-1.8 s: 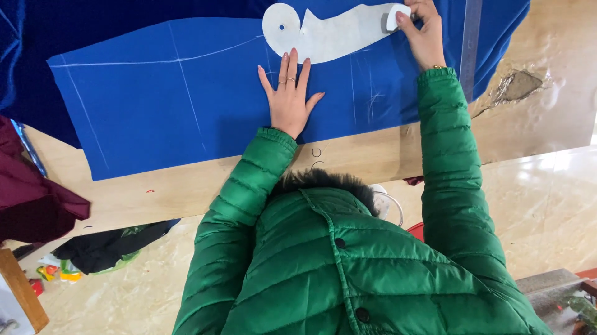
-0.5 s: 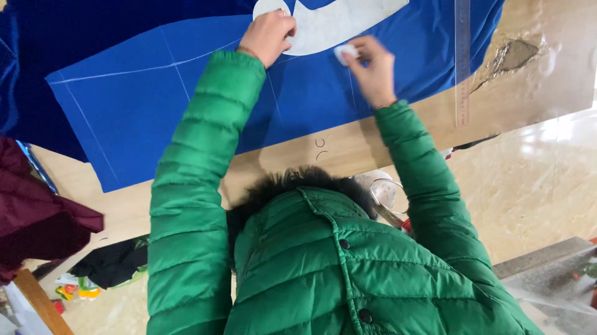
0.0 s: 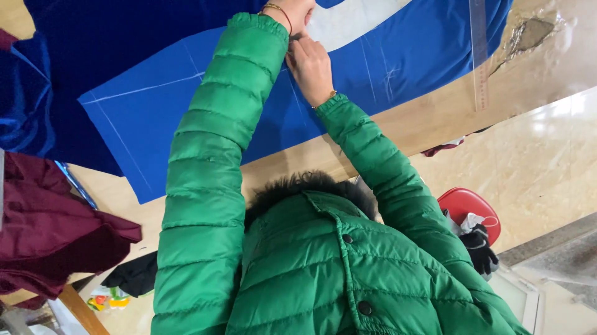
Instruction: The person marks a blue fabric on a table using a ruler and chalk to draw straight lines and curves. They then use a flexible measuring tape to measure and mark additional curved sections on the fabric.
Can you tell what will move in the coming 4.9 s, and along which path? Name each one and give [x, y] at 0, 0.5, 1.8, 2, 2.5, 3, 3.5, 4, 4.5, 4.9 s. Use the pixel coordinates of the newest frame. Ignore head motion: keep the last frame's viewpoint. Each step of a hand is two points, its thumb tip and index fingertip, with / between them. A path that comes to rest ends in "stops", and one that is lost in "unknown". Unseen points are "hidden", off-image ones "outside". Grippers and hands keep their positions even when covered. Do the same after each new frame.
white French curve template: [347, 23] [351, 23] [340, 26] outside outside stops
white tailor's chalk: [336, 57] [312, 61] [364, 5] outside [341, 0] [295, 56] [287, 56] [283, 52] [277, 42] [274, 43]
right hand: [287, 50]/[293, 56] [315, 59]/[315, 66] [363, 4]/[363, 5] outside outside [292, 60]/[288, 53] [285, 59]/[282, 53] [281, 56]/[279, 50] [274, 41]/[275, 35] [274, 45]/[273, 38]

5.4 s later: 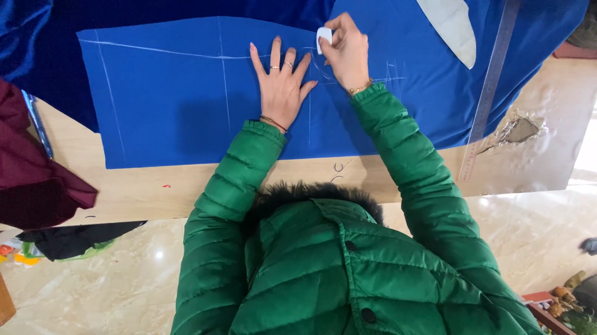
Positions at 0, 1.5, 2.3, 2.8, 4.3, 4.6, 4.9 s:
white tailor's chalk: [324, 39] [350, 76] [363, 80] [349, 84] [517, 114] [450, 102] [378, 108]
long clear ruler: [494, 67] [494, 67] [494, 67] [494, 67] [521, 95] [428, 62] [309, 111]
left hand: [316, 81]/[308, 54] [343, 112]/[336, 85] [349, 114]/[345, 90] [350, 113]/[347, 88] [359, 134]/[354, 113] [322, 104]/[311, 73] [261, 106]/[262, 96]
right hand: [322, 36]/[327, 32] [348, 77]/[352, 77] [360, 80]/[363, 78] [355, 81]/[359, 86] [521, 113]/[517, 124] [448, 103]/[450, 107] [378, 109]/[380, 105]

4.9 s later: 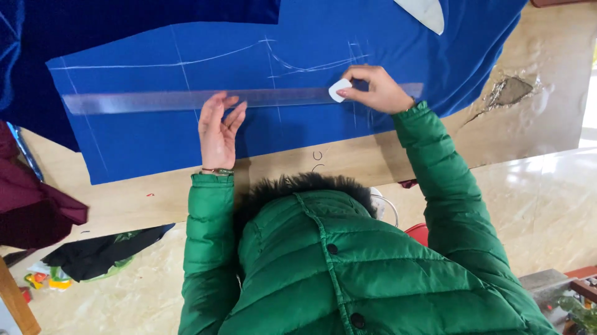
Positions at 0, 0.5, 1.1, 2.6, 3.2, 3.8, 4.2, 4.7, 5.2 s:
white tailor's chalk: [340, 89] [392, 33] [363, 54] [324, 68] [310, 71] [304, 69] [298, 69] [348, 55] [327, 162]
long clear ruler: [243, 98] [247, 100] [221, 109] [210, 98] [204, 87] [200, 72] [197, 56] [201, 63] [260, 127]
left hand: [221, 105]/[222, 95] [212, 112]/[202, 106] [213, 111]/[202, 104] [213, 100]/[201, 90] [211, 88]/[203, 81] [209, 76]/[203, 70] [211, 61]/[203, 56] [209, 63]/[202, 62] [249, 124]/[243, 118]
right hand: [340, 90]/[341, 86] [387, 37]/[395, 34] [365, 51]/[370, 51] [320, 67]/[326, 66] [309, 70]/[312, 69] [300, 69]/[305, 69] [295, 68]/[300, 67] [348, 56]/[349, 58] [323, 162]/[331, 160]

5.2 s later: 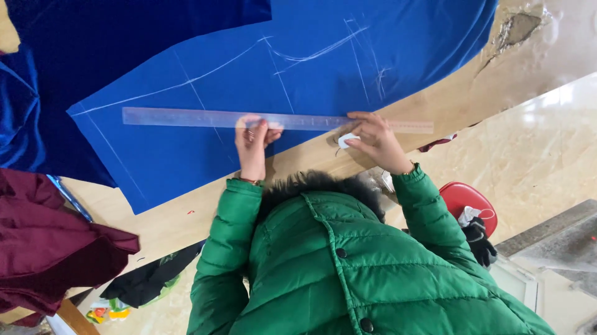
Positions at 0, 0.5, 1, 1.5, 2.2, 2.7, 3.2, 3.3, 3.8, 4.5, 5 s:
white tailor's chalk: [348, 140] [346, 166] [319, 151] [246, 165] [128, 136] [112, 107] [102, 99] [102, 97] [110, 118] [154, 166] [122, 114]
long clear ruler: [278, 121] [311, 141] [240, 93] [147, 121] outside [132, 184] [143, 189] [145, 189] [144, 186] [118, 210] [138, 196]
left hand: [264, 122]/[256, 117] [302, 138]/[297, 132] [240, 147]/[208, 131] [157, 193]/[114, 199] outside [127, 172]/[100, 160] [134, 168]/[107, 156] [135, 167]/[108, 154] [134, 166]/[107, 152] [113, 194]/[84, 183] [124, 169]/[94, 160]
right hand: [345, 142]/[352, 138] [341, 169]/[347, 167] [319, 153]/[329, 154] [244, 168]/[251, 167] [130, 136]/[139, 138] [107, 107]/[104, 92] [98, 95]/[97, 88] [98, 92]/[95, 86] [110, 115]/[105, 111] [151, 166]/[146, 157] [119, 108]/[126, 105]

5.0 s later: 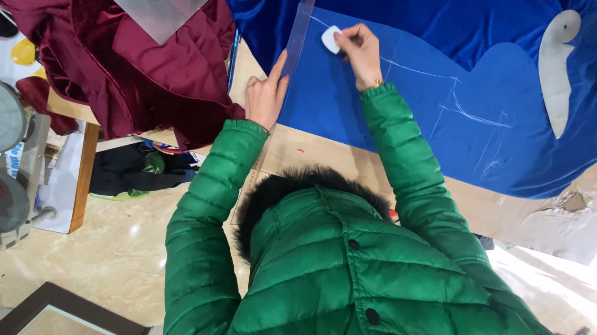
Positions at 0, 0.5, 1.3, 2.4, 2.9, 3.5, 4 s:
white tailor's chalk: [331, 39] [327, 11] [296, 83] [349, 172] [406, 171] [451, 156] [439, 129]
long clear ruler: [276, 104] [279, 101] [279, 107] [329, 85] [405, 96] [440, 102] [402, 97]
left hand: [286, 76]/[283, 51] [287, 74]/[286, 47] [288, 74]/[286, 47] [266, 26]/[257, 20] [392, 112]/[386, 109] [354, 125]/[339, 98] [288, 124]/[253, 110]
right hand: [335, 34]/[341, 37] [332, 4]/outside [296, 82]/[300, 76] [353, 171]/[356, 171] [409, 171]/[411, 170] [457, 157]/[460, 159] [442, 129]/[444, 130]

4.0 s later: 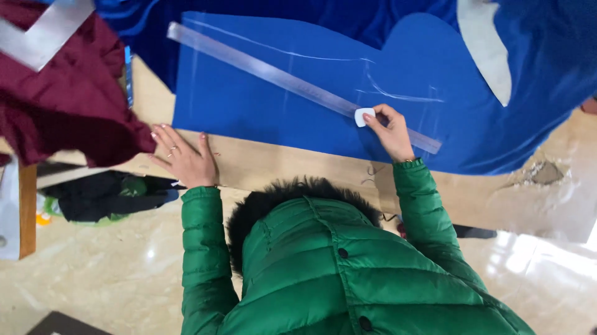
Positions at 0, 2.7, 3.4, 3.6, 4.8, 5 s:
white tailor's chalk: [365, 116] [434, 105] stops
long clear ruler: [306, 89] [429, 87] stops
cut blue fabric piece: hidden hidden [268, 121] [272, 116] [306, 123] [296, 110]
right hand: [361, 115]/[366, 116] [381, 104]/[395, 90] [307, 123]/[306, 107] [323, 121]/[331, 103] [371, 135]/[385, 110] [386, 123]/[408, 93]

